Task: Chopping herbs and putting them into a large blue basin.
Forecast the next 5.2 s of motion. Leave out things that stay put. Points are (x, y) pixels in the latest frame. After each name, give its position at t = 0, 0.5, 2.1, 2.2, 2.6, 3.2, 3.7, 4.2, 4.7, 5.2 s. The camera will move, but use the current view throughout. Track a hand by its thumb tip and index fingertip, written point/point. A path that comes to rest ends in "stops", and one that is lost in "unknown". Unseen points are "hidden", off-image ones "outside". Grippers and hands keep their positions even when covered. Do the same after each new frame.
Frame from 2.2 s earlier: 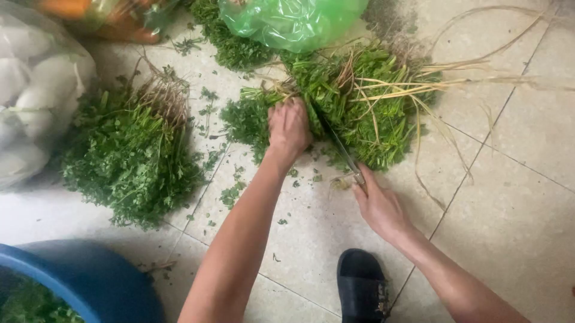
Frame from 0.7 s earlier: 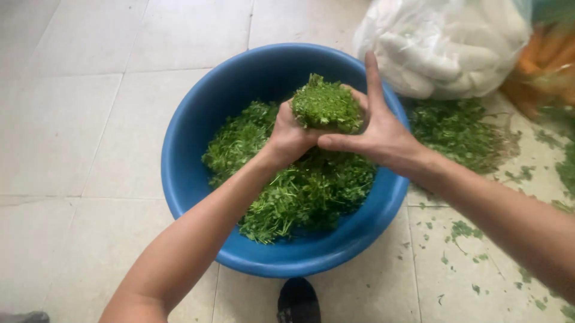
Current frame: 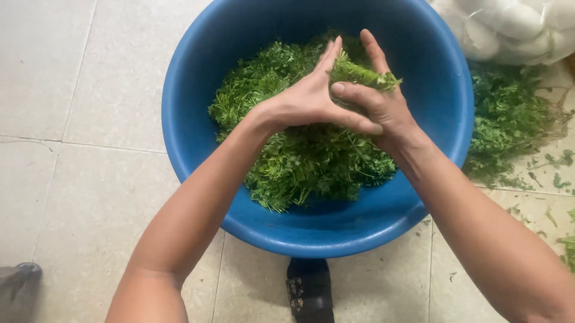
wooden-handled kitchen knife: hidden hidden hidden hidden (382, 83) (293, 113) (292, 112) (302, 121) (306, 124) (352, 91)
bunch of green herbs: (350, 94) (332, 112) (281, 99) (284, 97) (285, 100) (281, 102) (279, 103) (278, 101) (277, 105) (234, 70)
left hand: (355, 130)/(332, 40) (341, 153)/(338, 105) (284, 124)/(267, 111) (285, 119)/(272, 109) (287, 121)/(277, 110) (285, 121)/(278, 111) (283, 121)/(273, 109) (276, 110)/(273, 109) (283, 118)/(276, 114) (256, 83)/(251, 67)
right hand: (339, 91)/(363, 32) (321, 99)/(352, 47) unknown

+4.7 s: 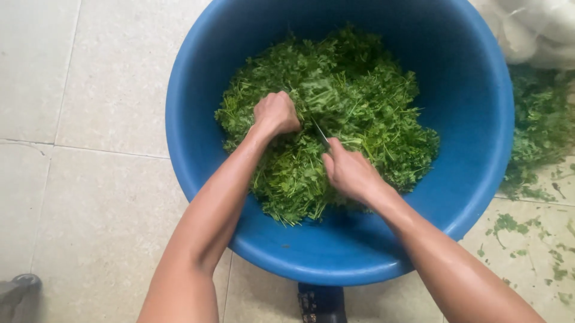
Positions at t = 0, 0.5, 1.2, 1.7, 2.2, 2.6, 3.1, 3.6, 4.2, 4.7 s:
wooden-handled kitchen knife: (323, 139) (381, 109) (368, 88) (368, 88) (368, 88) (392, 120) (384, 99) (374, 109) (363, 106) (425, 107)
bunch of green herbs: (287, 108) (243, 74) (336, 111) (352, 177) (324, 153) (348, 74) (334, 80) (333, 81) (329, 81) hidden
left hand: (293, 122)/(286, 117) (267, 90)/(262, 71) (357, 151)/(310, 65) (365, 206)/(369, 187) (335, 178)/(333, 174) (342, 98)/(331, 96) (333, 103)/(321, 99) (329, 106)/(321, 98) (325, 100)/(320, 96) (312, 67)/(268, 36)
right hand: (325, 158)/(331, 142) (379, 141)/(385, 115) (319, 118)/(336, 72) (355, 154)/(372, 107) (348, 128)/(356, 102) (387, 141)/(394, 105) (370, 130)/(379, 100) (362, 133)/(366, 109) (346, 125)/(353, 110) (397, 123)/(405, 99)

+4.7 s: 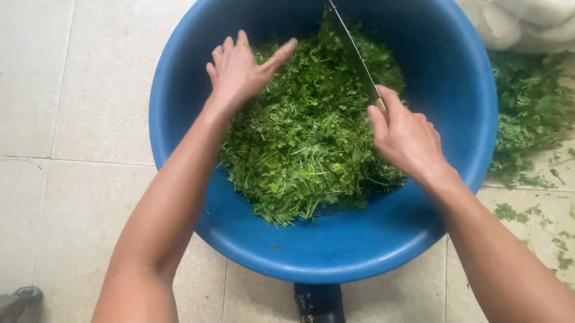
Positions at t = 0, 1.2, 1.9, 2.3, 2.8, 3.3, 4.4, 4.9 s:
wooden-handled kitchen knife: (371, 85) (375, 106) (407, 41) (394, 48) (384, 57) outside outside outside
bunch of green herbs: (530, 112) (530, 112) (530, 112) (530, 112) (530, 112) (530, 112) (530, 112) (492, 137)
left hand: (287, 63)/(242, 37) (300, 95)/(302, 85) (321, 124)/(320, 119) (335, 114)/(334, 108) (299, 102)/(299, 93) (350, 64)/(347, 57) (448, 115)/(448, 92) (533, 94)/(486, 75)
right hand: (372, 111)/(380, 87) (372, 128)/(381, 105) (354, 79)/(368, 54) (346, 90)/(359, 63) (353, 98)/(357, 62) (518, 98)/(529, 64) outside (550, 226)/(554, 210)

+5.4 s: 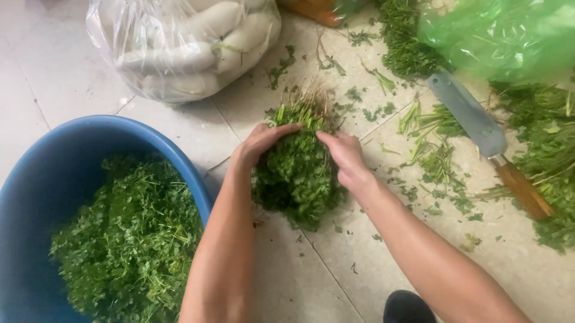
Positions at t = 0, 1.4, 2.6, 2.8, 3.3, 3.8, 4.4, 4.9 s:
bunch of green herbs: (298, 161) (345, 195) (356, 201) (365, 200) (351, 199) (333, 190) (334, 170) (394, 157)
left hand: (298, 126)/(292, 140) (366, 195)/(325, 121) (363, 129)/(346, 97) (381, 186)/(337, 119) (375, 220)/(357, 161) (344, 193)/(341, 166) (349, 172)/(337, 158) (384, 158)/(370, 140)
right hand: (318, 134)/(329, 135) (372, 154)/(360, 153) (373, 174)/(358, 157) (385, 176)/(371, 172) (352, 171)/(345, 150) (362, 156)/(369, 107) (386, 158)/(398, 128) (393, 143)/(438, 114)

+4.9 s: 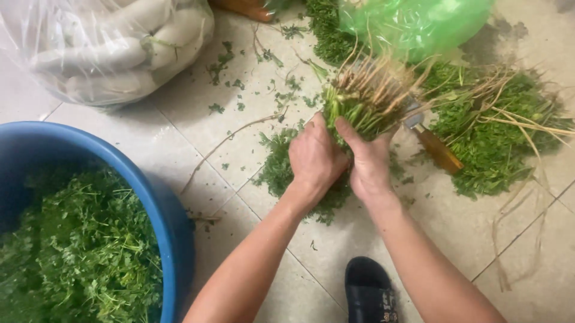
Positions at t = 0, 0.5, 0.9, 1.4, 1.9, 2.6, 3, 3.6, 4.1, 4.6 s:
wooden-handled kitchen knife: (413, 119) (413, 119) (413, 119) (413, 119) (413, 119) (415, 118) (511, 167) (411, 101) (413, 115) (408, 125)
bunch of green herbs: (340, 139) (331, 143) (331, 159) (323, 164) (334, 158) (336, 93) (379, 94) (373, 100) (369, 103) (360, 112)
left hand: (336, 144)/(322, 128) (334, 164)/(323, 108) (341, 187)/(321, 129) (331, 179)/(322, 146) (343, 167)/(340, 151) (350, 105)/(342, 90) (374, 105)/(372, 89) (370, 104)/(367, 86) (370, 111)/(368, 93) (368, 109)/(366, 94)
right hand: (338, 127)/(377, 97) (343, 123)/(342, 116) (342, 135)/(341, 121) (322, 141)/(323, 123) (342, 127)/(344, 108) (426, 157)/(434, 132) (467, 209)/(491, 198) (408, 143)/(417, 127) (406, 151)/(411, 138) (403, 161)/(402, 153)

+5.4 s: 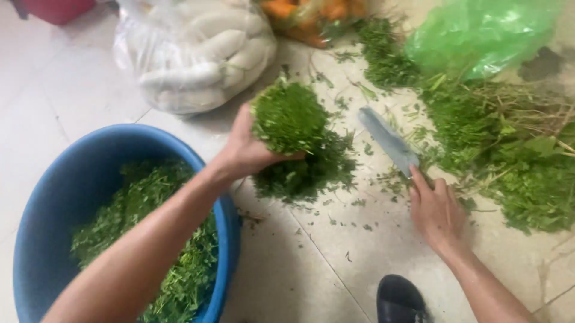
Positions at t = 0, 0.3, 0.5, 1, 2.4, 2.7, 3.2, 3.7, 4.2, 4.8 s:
wooden-handled kitchen knife: (406, 161) (393, 166) (367, 169) (367, 169) (367, 169) (367, 169) (367, 169) hidden hidden (31, 230)
bunch of green herbs: (295, 135) (130, 174) (70, 236) (77, 245) (107, 216) (116, 221) (131, 237) (81, 241) (144, 178) (133, 183)
left hand: (305, 148)/(301, 106) (151, 191)/(134, 154) (92, 241)/(70, 215) (103, 243)/(83, 225) (141, 242)/(78, 189) (155, 240)/(141, 201) (141, 237)/(145, 219) (88, 237)/(87, 220) (159, 186)/(148, 186) (147, 192)/(139, 188)
right hand: (412, 192)/(412, 169) (409, 183)/(412, 160) (359, 146)/(357, 136) (322, 156)/(314, 157) (82, 211)/(55, 144) (86, 223)/(73, 152) (86, 222)/(106, 150) unknown

